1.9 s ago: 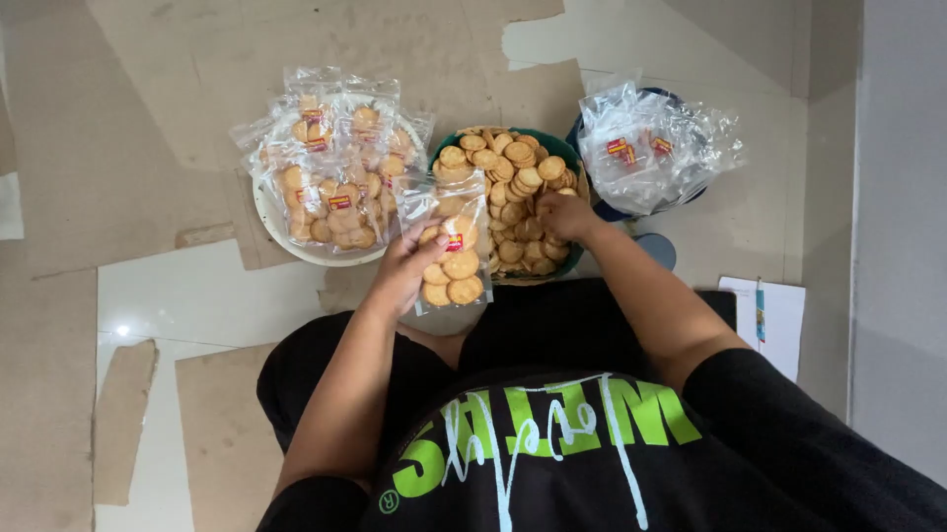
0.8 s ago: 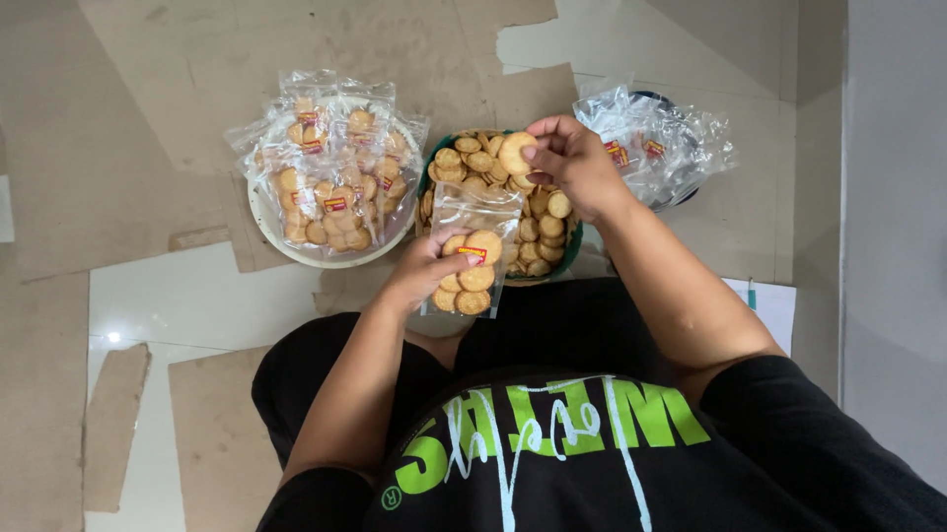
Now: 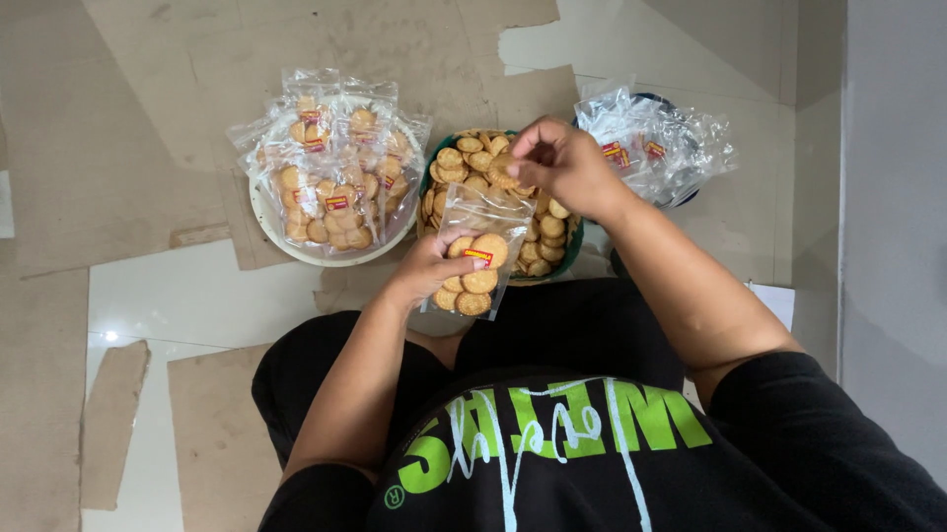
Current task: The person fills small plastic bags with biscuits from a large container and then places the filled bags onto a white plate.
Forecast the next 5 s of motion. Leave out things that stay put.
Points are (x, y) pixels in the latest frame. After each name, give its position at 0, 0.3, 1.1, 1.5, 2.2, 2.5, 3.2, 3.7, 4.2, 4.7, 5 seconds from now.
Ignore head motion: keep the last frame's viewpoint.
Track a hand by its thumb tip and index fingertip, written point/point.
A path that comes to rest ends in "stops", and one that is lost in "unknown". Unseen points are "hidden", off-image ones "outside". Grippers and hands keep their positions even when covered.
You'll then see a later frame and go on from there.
clear plastic bag of biscuits with red label: (476, 253) (478, 252) (479, 259) (480, 260) (488, 257) (489, 254) (491, 237) (499, 237) stops
round golden biscuit: (506, 170) (503, 179) (499, 224) (482, 234) (484, 230) (480, 234) (478, 217) (485, 224) stops
left hand: (482, 269)/(481, 235) (484, 270)/(484, 235) (486, 273)/(484, 242) (486, 273)/(486, 245) (493, 265)/(495, 236) (490, 248)/(493, 233) (486, 215)/(484, 198) (483, 192)/(489, 200) (476, 193)/(475, 198) (462, 194)/(470, 202) (478, 192)/(478, 197)
right hand: (512, 172)/(516, 158) (509, 189)/(509, 157) (522, 217)/(506, 218) (509, 234)/(485, 220) (500, 235)/(499, 210) (503, 236)/(486, 214) (489, 202)/(492, 187) (492, 197)/(499, 193) (509, 187)/(514, 191) (513, 185)/(519, 191) (501, 183)/(510, 191)

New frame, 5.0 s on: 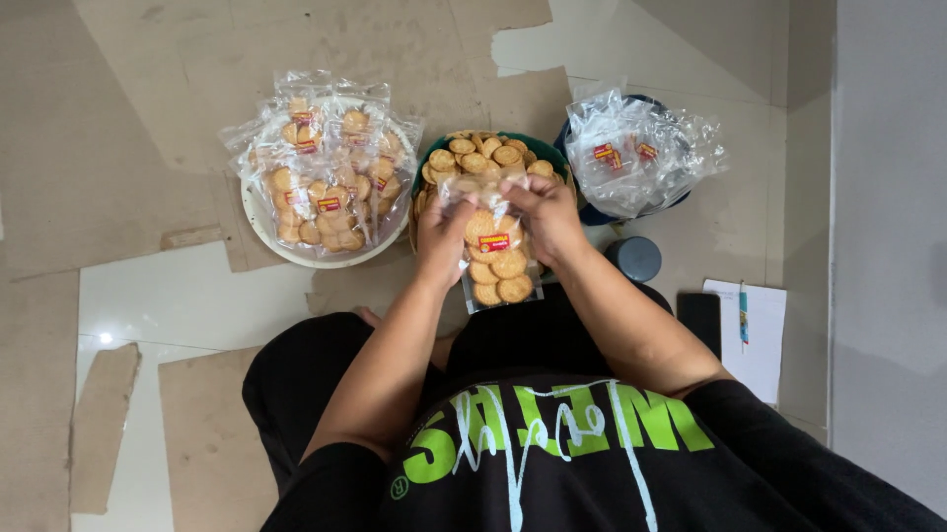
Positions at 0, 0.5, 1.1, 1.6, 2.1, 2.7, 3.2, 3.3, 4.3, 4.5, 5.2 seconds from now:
clear plastic bag of biscuits with red label: (493, 241) (494, 241) (497, 245) (497, 238) (499, 243) (496, 243) (495, 250) (490, 247) (488, 247) (493, 246) (343, 202)
round golden biscuit: (479, 226) (478, 226) (485, 229) (483, 221) (485, 226) (481, 226) (484, 233) (481, 228) (488, 226) (489, 226) (338, 190)
left hand: (474, 192)/(473, 197) (463, 192)/(464, 199) (484, 193)/(476, 200) (464, 186)/(461, 201) (490, 192)/(480, 202) (465, 191)/(464, 200) (491, 198)/(484, 203) (477, 195)/(475, 201) (476, 192)/(474, 200) (463, 193)/(465, 204) (357, 219)/(340, 209)
right hand: (497, 184)/(505, 192) (506, 185)/(514, 193) (489, 196)/(503, 198) (520, 176)/(527, 188) (513, 179)/(522, 191) (514, 179)/(524, 192) (488, 191)/(500, 197) (505, 184)/(514, 193) (522, 183)/(527, 195) (533, 179)/(528, 194) (528, 231)/(520, 231)

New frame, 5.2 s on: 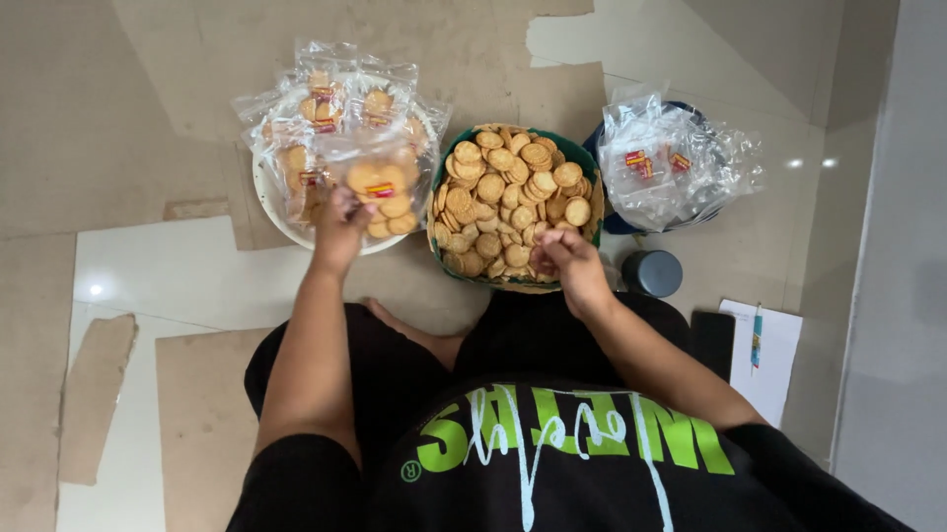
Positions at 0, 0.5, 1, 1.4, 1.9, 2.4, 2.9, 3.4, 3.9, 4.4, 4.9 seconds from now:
clear plastic bag of biscuits with red label: (377, 186) (361, 175) (349, 174) (345, 176) (365, 168) stops
clear plastic bag with red label: hidden (639, 158) (630, 164) (610, 173) (584, 155) (502, 270) (496, 252) (492, 259) (486, 251) (470, 244) (460, 243)
round golden biscuit: (363, 176) (352, 167) (327, 170) (316, 178) hidden hidden hidden hidden hidden hidden hidden
left hand: (378, 206)/(362, 195) (366, 202)/(347, 184) (341, 220)/(295, 177) (352, 225)/(310, 187) (377, 199)/(361, 190) (485, 208)/(542, 241) (462, 187)/(527, 197) (510, 237)/(534, 219) (495, 223)/(510, 220) (446, 197)/(483, 211) (428, 200)/(470, 212)
right hand: (547, 235)/(539, 235) (559, 259)/(551, 259) (614, 194)/(643, 169) (619, 180)/(637, 174) (614, 183)/(616, 169) (512, 233)/(502, 228) (510, 223)/(516, 186) (515, 248)/(521, 240) (514, 243)/(520, 233) (544, 174)/(550, 170) (549, 214)/(567, 204)

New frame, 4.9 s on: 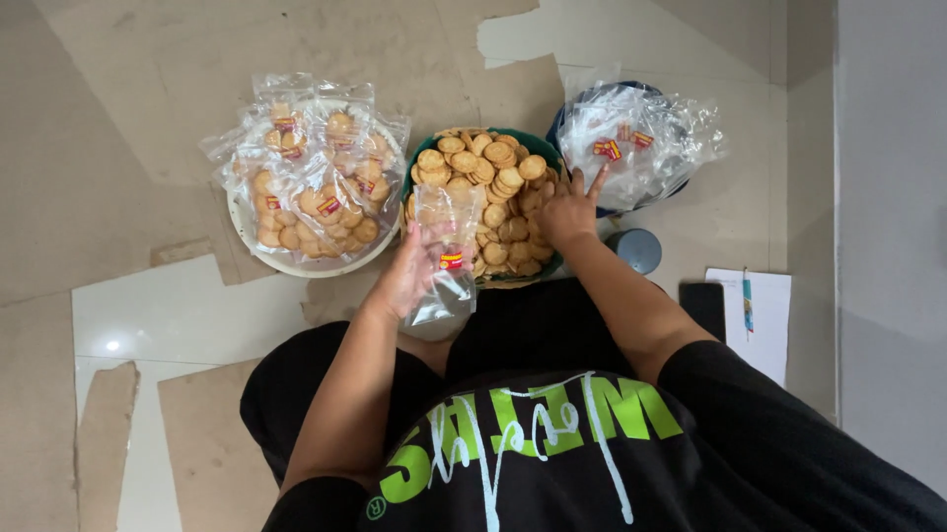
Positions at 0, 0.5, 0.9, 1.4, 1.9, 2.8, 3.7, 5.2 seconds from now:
clear plastic bag with red label: (444, 257) (447, 259) (463, 269) (484, 275) (473, 223) (452, 214) stops
round golden biscuit: hidden hidden (510, 176) (480, 265) (489, 227) (438, 213) stops
left hand: (407, 218)/(454, 222) (413, 215)/(461, 225) (437, 218)/(490, 239) (456, 217)/(507, 246) (461, 248)/(452, 219) (441, 232)/(433, 229) (429, 237)/(418, 227) (435, 234)/(413, 218)
right hand: (540, 208)/(556, 195) (546, 198)/(540, 184) (527, 179)/(521, 173) (512, 273)/(496, 256) (511, 238)/(502, 212) (529, 163)/(520, 155) (535, 219)/(550, 208) (542, 168)/(545, 161)

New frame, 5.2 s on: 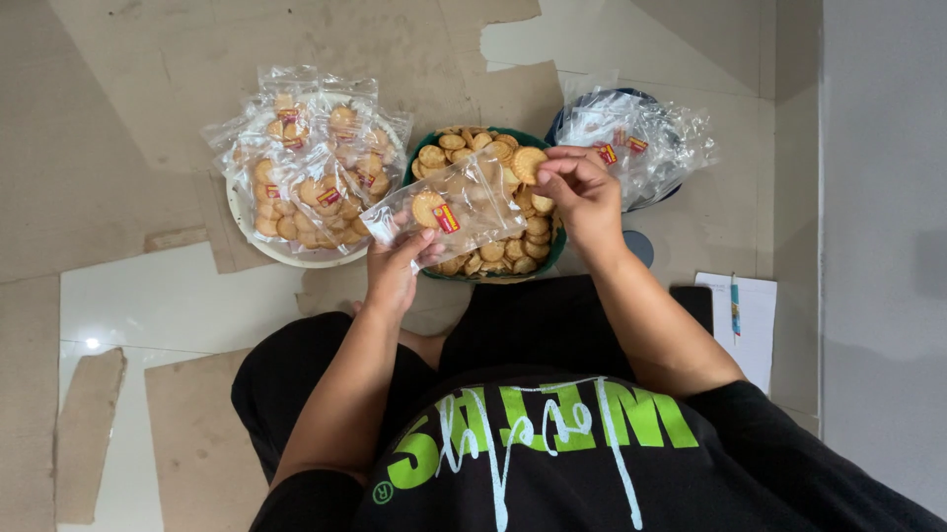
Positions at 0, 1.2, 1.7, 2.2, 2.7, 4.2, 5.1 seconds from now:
clear plastic bag with red label: (445, 213) (460, 216) (461, 217) (462, 216) (469, 219) (466, 201) (429, 202)
round golden biscuit: (429, 208) (445, 208) (448, 208) (449, 206) (457, 219) (431, 236) (388, 233)
round golden biscuit: (528, 166) (487, 223) (485, 227) (474, 226) (481, 229) (450, 254) (406, 252)
left hand: (428, 233)/(407, 216) (444, 229)/(425, 203) (449, 228)/(431, 206) (444, 224)/(431, 209) (351, 208)/(439, 221) (436, 237)/(444, 216) (382, 231)/(396, 224)
right hand: (540, 171)/(543, 163) (499, 232)/(496, 207) (498, 238)/(489, 210) (500, 229)/(492, 210) (518, 220)/(506, 209) (485, 175)/(489, 170) (468, 263)/(472, 267)

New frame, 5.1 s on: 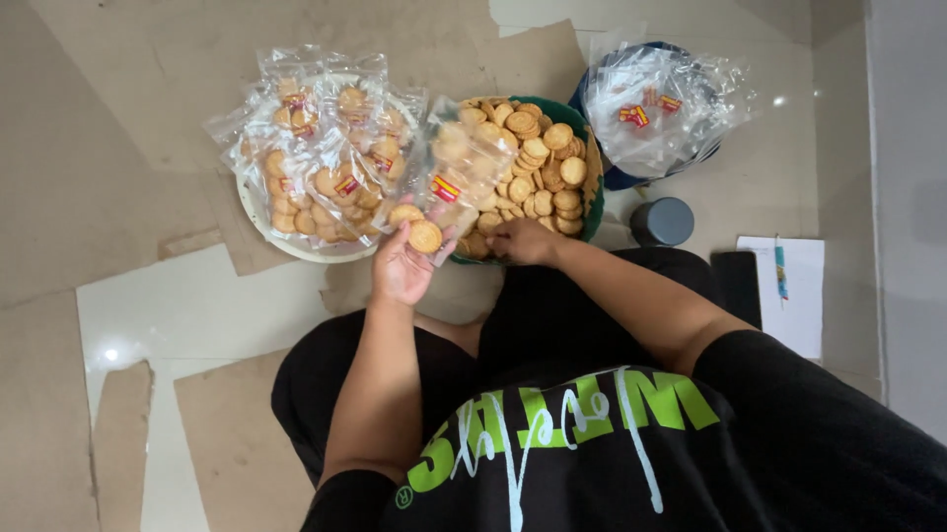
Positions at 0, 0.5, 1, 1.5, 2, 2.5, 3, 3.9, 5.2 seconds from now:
clear plastic bag with red label: (445, 183) (455, 194) (455, 199) (465, 205) (473, 216) (468, 210) (476, 210) (483, 217) (453, 192)
round golden biscuit: (405, 219) (412, 218) (408, 214) (416, 216) (421, 220) (423, 217) (430, 217) (441, 218) (405, 215)
round golden biscuit: (425, 236) (428, 239) (420, 240) (427, 243) (430, 248) (434, 246) (440, 246) (449, 247) (425, 240)
round golden biscuit: hidden hidden (563, 155) (547, 164) (540, 183) (517, 193) (492, 215) (471, 220) (426, 203)
left hand: (399, 216)/(412, 208) (420, 219)/(421, 196) (419, 218)/(413, 192) (430, 218)/(422, 194) (439, 225)/(434, 194) (441, 221)/(433, 193) (445, 225)/(441, 196) (439, 209)/(454, 198) (423, 209)/(422, 209)
right hand: (488, 244)/(492, 248) (502, 234)/(502, 222) (570, 153)/(578, 141) (556, 162)/(565, 147) (545, 179)/(552, 157) (519, 210)/(516, 163) (519, 224)/(519, 196) (499, 239)/(497, 211) (546, 140)/(541, 144)

